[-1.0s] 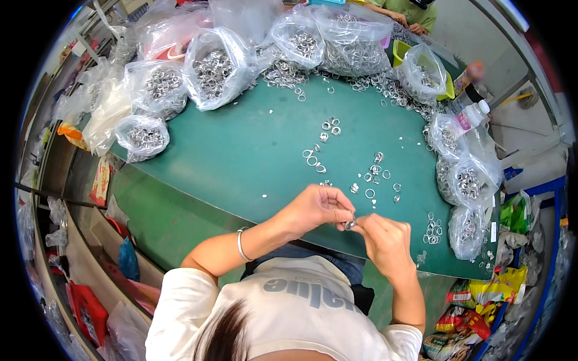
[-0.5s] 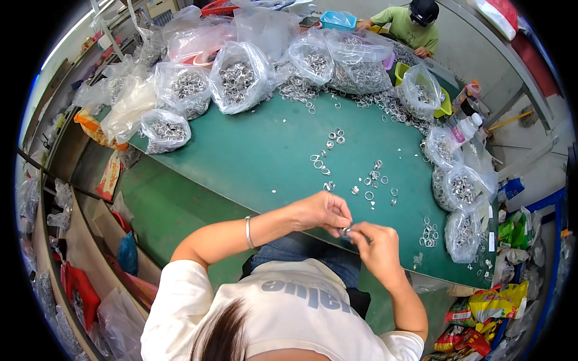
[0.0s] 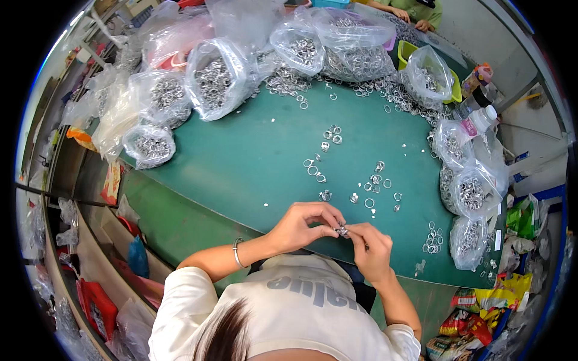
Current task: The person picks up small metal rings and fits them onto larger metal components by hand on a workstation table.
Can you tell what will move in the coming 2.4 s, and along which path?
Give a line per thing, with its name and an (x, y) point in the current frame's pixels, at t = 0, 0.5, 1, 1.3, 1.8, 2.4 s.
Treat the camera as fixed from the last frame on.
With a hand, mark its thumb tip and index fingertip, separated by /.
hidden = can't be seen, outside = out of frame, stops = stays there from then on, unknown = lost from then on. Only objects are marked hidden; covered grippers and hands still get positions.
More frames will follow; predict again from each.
small silver metal ring: (343, 232) (352, 218) (356, 216) (361, 201) stops
silver metal ring component: (340, 230) (349, 218) (340, 210) (341, 197) hidden hidden
cluster of interlocked silver rings: (380, 166) (380, 166) (380, 166) (380, 166) (379, 171) (385, 180)
left hand: (335, 230)/(334, 226) (347, 212)/(349, 210) (343, 197)/(344, 200) (340, 186)/(346, 175) (378, 179)/(380, 166) (373, 181)/(378, 173)
right hand: (350, 230)/(347, 228) (358, 217)/(356, 216) (362, 218)/(361, 214) (376, 203)/(380, 196) (385, 176)/(383, 175) (380, 191)/(383, 183)

